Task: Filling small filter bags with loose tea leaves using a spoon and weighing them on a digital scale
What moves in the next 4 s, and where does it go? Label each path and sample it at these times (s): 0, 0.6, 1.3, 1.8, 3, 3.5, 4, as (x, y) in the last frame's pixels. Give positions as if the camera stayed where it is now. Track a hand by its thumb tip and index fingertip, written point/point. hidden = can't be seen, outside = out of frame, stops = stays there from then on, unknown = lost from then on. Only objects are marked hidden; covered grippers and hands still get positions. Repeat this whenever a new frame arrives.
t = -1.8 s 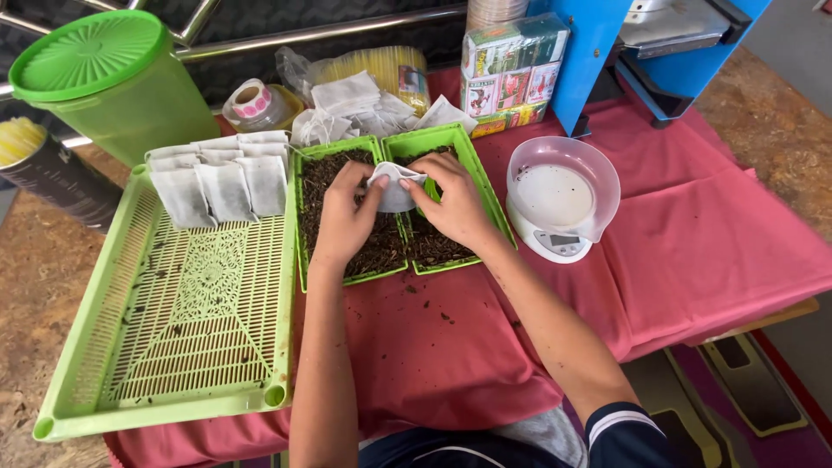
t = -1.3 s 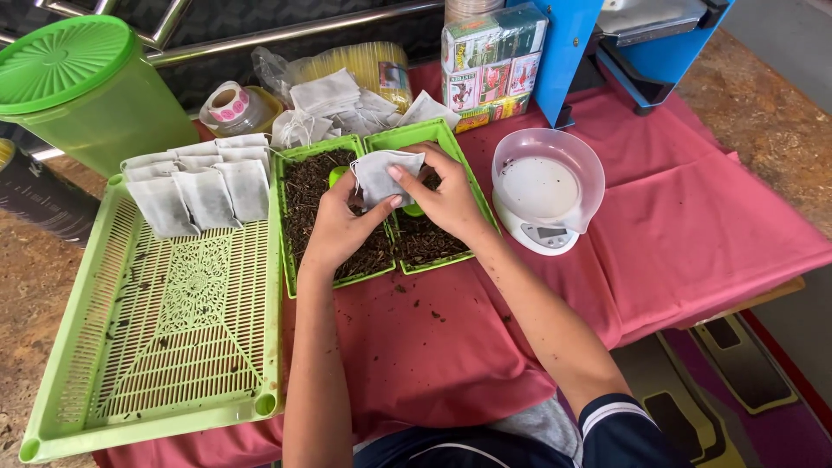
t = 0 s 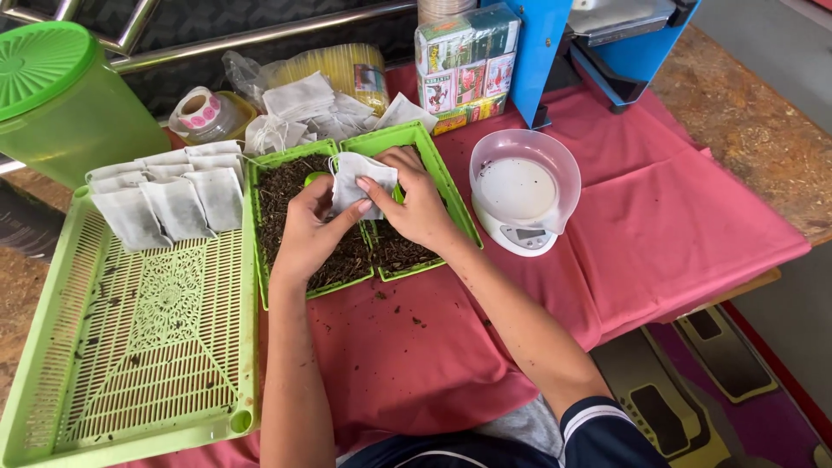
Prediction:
white filter tea bag: (363, 185) (321, 175) (295, 167) (312, 173) (308, 171) (312, 176) (333, 191)
left hand: (367, 206)/(352, 193) (329, 181)/(326, 169) (299, 169)/(295, 153) (310, 173)/(302, 161) (307, 171)/(304, 165) (311, 175)/(310, 170) (333, 181)/(338, 179)
right hand: (364, 178)/(369, 177) (448, 287)/(422, 257) (541, 277)/(540, 248) (573, 265)/(552, 247) (550, 266)/(544, 246) (594, 257)/(573, 252) (594, 258)/(574, 254)

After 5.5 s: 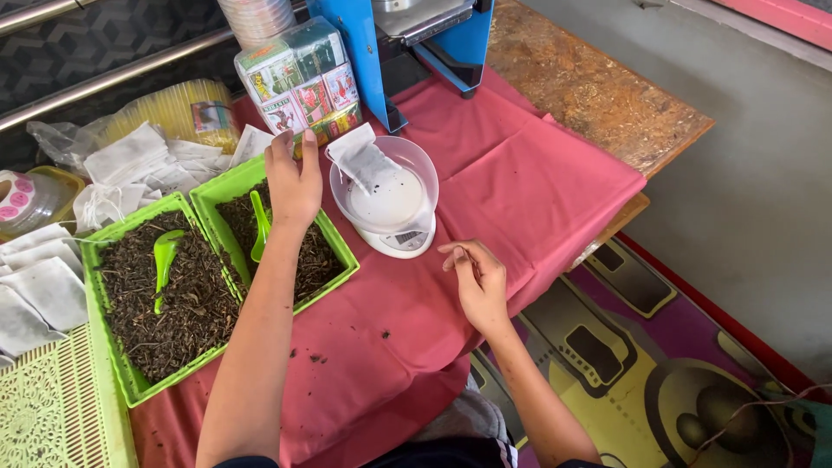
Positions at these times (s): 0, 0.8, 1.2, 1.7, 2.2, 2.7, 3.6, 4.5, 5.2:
white filter tea bag: (363, 160) (363, 160) (363, 161) (370, 155) (270, 196) (228, 206) (269, 216) (256, 221) (255, 221)
left hand: (308, 132)/(292, 134) (319, 141)/(307, 139) (332, 150)/(322, 154) (348, 138)/(339, 133) (236, 178)/(232, 181) (236, 213)/(223, 207) (269, 216)/(284, 241) (250, 218)/(270, 238) (241, 216)/(266, 237)
right hand: (460, 251)/(439, 252) (459, 251)/(439, 252) (457, 252)/(437, 253) (472, 253)/(449, 253) (274, 234)/(293, 180) (244, 222)/(246, 202) (274, 206)/(284, 212) (260, 204)/(255, 189) (259, 198)/(255, 197)

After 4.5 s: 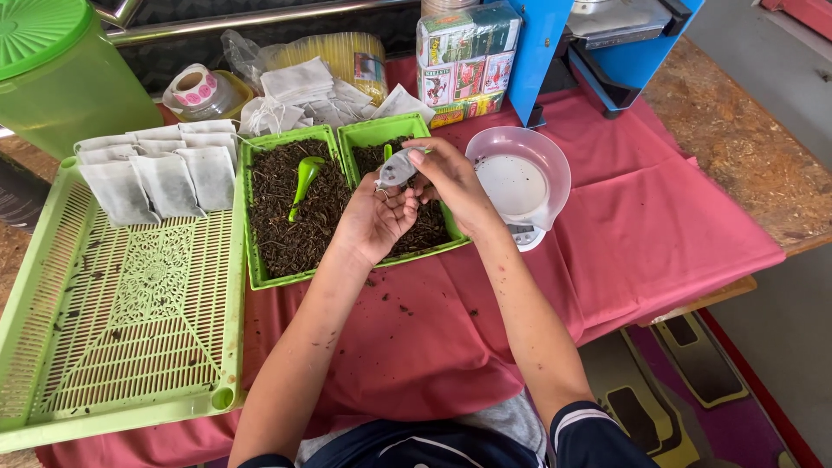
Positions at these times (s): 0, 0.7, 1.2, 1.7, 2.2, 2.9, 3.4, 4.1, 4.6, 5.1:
white filter tea bag: (398, 169) (400, 169) (390, 147) (395, 151) (391, 162) (395, 153) (394, 170) (390, 162) (399, 154) (398, 160)
left hand: (387, 166)/(398, 189) (386, 161)/(398, 187) (398, 160)/(388, 152) (404, 170)/(402, 165) (390, 175)/(403, 183) (384, 160)/(386, 170) (383, 156)/(384, 154) (377, 156)/(378, 154) (383, 159)/(368, 146) (390, 175)/(381, 154)
right hand: (412, 154)/(406, 141) (416, 149)/(406, 147) (415, 149)/(420, 114) (419, 149)/(423, 124) (412, 156)/(418, 126) (412, 152)/(409, 148) (406, 164)/(400, 161) (407, 159)/(402, 160) (400, 162)/(399, 153) (401, 163)/(400, 150)

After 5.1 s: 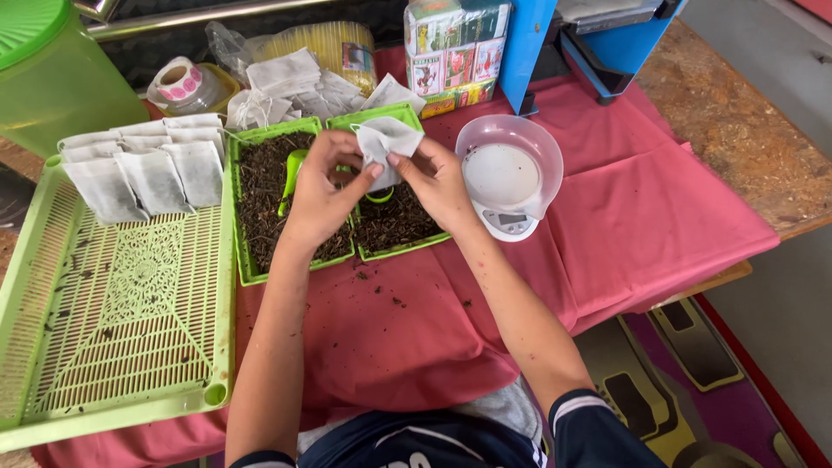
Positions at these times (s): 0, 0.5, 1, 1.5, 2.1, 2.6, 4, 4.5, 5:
white filter tea bag: (386, 149) (328, 132) (329, 139) (348, 158) (355, 159) (351, 157) (348, 135) (369, 137) (360, 154)
green plastic spoon: (380, 195) (378, 188) (381, 180) (392, 123) (353, 66) (323, 69) (391, 171) stops
left hand: (378, 165)/(368, 143) (318, 154)/(299, 123) (313, 149)/(327, 137) (358, 169)/(336, 155) (370, 172)/(361, 166) (367, 168)/(358, 161) (345, 154)/(343, 152) (349, 149)/(355, 147) (343, 151)/(345, 155)
right hand: (390, 153)/(389, 139) (360, 160)/(379, 118) (364, 140)/(375, 130) (378, 86)/(385, 80) (333, 3)/outside (307, 1)/outside (366, 125)/(369, 134) (392, 130)/(389, 133) (388, 139)/(381, 136)

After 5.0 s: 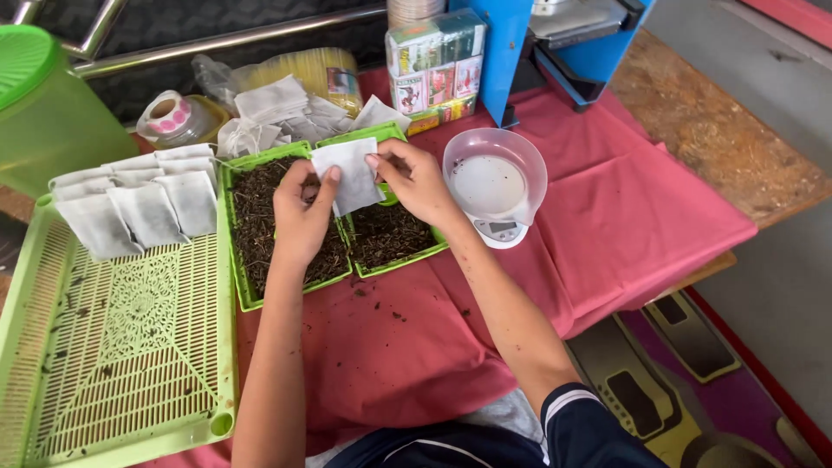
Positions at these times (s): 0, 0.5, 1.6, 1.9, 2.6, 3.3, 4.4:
white filter tea bag: (348, 175) (337, 185) (339, 184) (438, 154) (505, 141) (480, 145) (474, 147)
left hand: (332, 173)/(333, 177) (318, 176)/(316, 187) (324, 175)/(323, 182) (426, 139)/(416, 130) (492, 124)/(491, 109) (460, 121)/(447, 104) (458, 134)/(445, 129)
right hand: (375, 159)/(368, 156) (455, 402)/(454, 376) (526, 266)/(526, 242) (530, 256)/(531, 247) (532, 256)/(529, 249) (535, 253)/(536, 249) (533, 258)/(528, 250)

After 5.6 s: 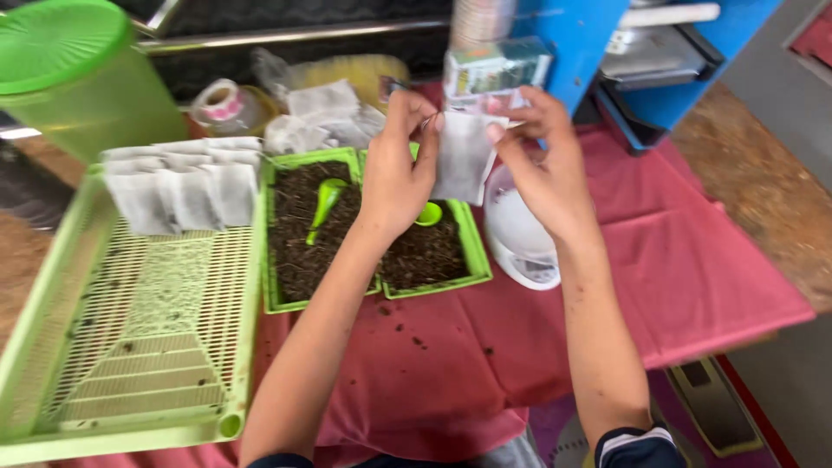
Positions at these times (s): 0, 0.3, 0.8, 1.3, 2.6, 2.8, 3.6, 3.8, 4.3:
white filter tea bag: (465, 156) (390, 175) (384, 175) (383, 164) (387, 155) (388, 148) (384, 159) (385, 148) (384, 151)
left hand: (435, 121)/(429, 112) (356, 143)/(352, 140) (378, 177)/(377, 172) (382, 182)/(373, 171) (373, 178)/(367, 162) (380, 181)/(370, 165) (383, 185)/(372, 159) (390, 186)/(386, 171) (381, 184)/(385, 176)
right hand: (492, 132)/(521, 95) (385, 168)/(388, 152) (379, 175)/(391, 163) (392, 172)/(397, 170) (389, 184)/(393, 164) (397, 181)/(396, 168) (399, 178)/(396, 164) (396, 180)/(400, 172) (397, 177)/(394, 167)

